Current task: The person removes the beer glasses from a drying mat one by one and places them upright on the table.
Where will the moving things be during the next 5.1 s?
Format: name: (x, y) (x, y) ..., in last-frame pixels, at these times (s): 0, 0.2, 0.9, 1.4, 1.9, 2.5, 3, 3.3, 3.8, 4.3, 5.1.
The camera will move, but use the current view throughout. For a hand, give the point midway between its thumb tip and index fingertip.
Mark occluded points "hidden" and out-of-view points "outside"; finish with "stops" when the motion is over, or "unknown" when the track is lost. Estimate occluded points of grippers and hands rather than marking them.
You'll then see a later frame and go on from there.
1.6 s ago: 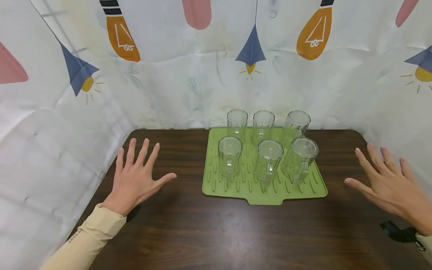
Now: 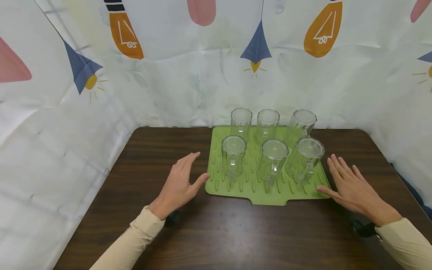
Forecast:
clear glass beer mug: (233, 157) (233, 157) (233, 157) (233, 157) (233, 157) (233, 157) (233, 155) (233, 155) (230, 155) (228, 153) (225, 147)
left hand: (196, 166) (203, 168) (215, 170) (221, 169) (224, 172) (226, 176) (228, 176) (227, 176) (223, 175) (220, 173) (215, 168)
right hand: (319, 175) (316, 176) (310, 178) unknown

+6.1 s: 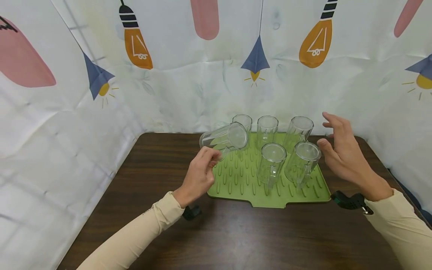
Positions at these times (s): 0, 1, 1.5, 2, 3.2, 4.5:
clear glass beer mug: (224, 140) (217, 142) (214, 143) (211, 144) (210, 144) (215, 135)
left hand: (209, 159) (205, 165) (204, 167) (204, 167) (203, 167) (184, 152)
right hand: (317, 124) (243, 133) (228, 139) (225, 141) (223, 140) (231, 133)

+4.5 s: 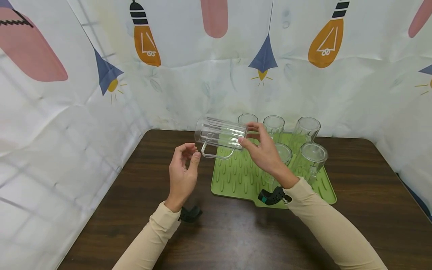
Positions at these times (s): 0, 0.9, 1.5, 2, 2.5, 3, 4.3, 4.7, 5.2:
clear glass beer mug: (221, 133) (221, 132) (221, 130) (220, 130) (218, 129) (213, 125) (194, 121) (197, 121) (200, 124)
left hand: (190, 149) (198, 151) (201, 150) (201, 149) (199, 148) (193, 145) (179, 135) (182, 136) (186, 138)
right hand: (236, 131) (236, 131) (236, 130) (236, 130) (234, 128) (244, 121) (310, 133) (318, 149) (322, 166)

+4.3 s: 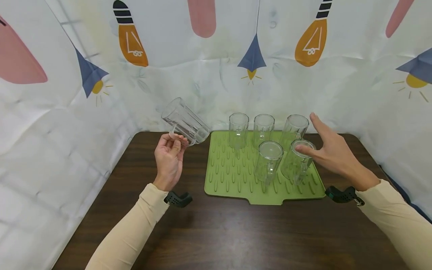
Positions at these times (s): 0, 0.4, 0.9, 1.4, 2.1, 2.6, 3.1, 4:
clear glass beer mug: (186, 121) (188, 122) (191, 125) (194, 126) (198, 129) stops
left hand: (171, 137) (173, 138) (178, 139) (183, 139) (187, 141) (189, 142) (190, 143) (177, 133)
right hand: (300, 130) (307, 146) (312, 162) (306, 175) (302, 184) (303, 182) unknown

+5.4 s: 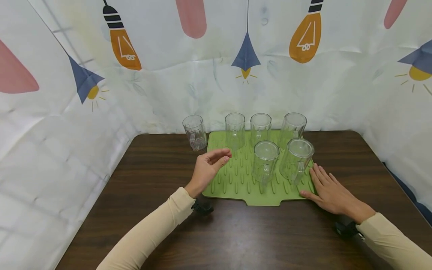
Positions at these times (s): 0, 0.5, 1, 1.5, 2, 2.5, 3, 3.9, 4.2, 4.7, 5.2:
clear glass beer mug: (264, 161) (264, 161) (264, 161) (264, 161) (264, 161) (259, 160) (252, 157) (246, 152) (243, 150) (240, 148) (236, 145)
left hand: (223, 155) (242, 170) (256, 178) (263, 183) (264, 182) (256, 178) (247, 175) (234, 171) (227, 169) (222, 168) (218, 166)

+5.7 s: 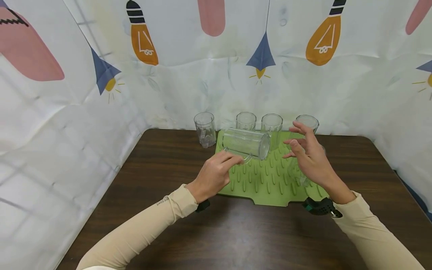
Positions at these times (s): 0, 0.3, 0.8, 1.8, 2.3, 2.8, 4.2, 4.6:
clear glass beer mug: (246, 143) (246, 144) (246, 146) (243, 145) (243, 144) (243, 141) (246, 134) (245, 133)
left hand: (227, 163) (227, 163) (228, 165) (229, 165) (229, 165) (230, 163) (216, 152) (219, 150)
right hand: (287, 131) (274, 136) (262, 141) (253, 146) (253, 145) (253, 143) (258, 139) (256, 140)

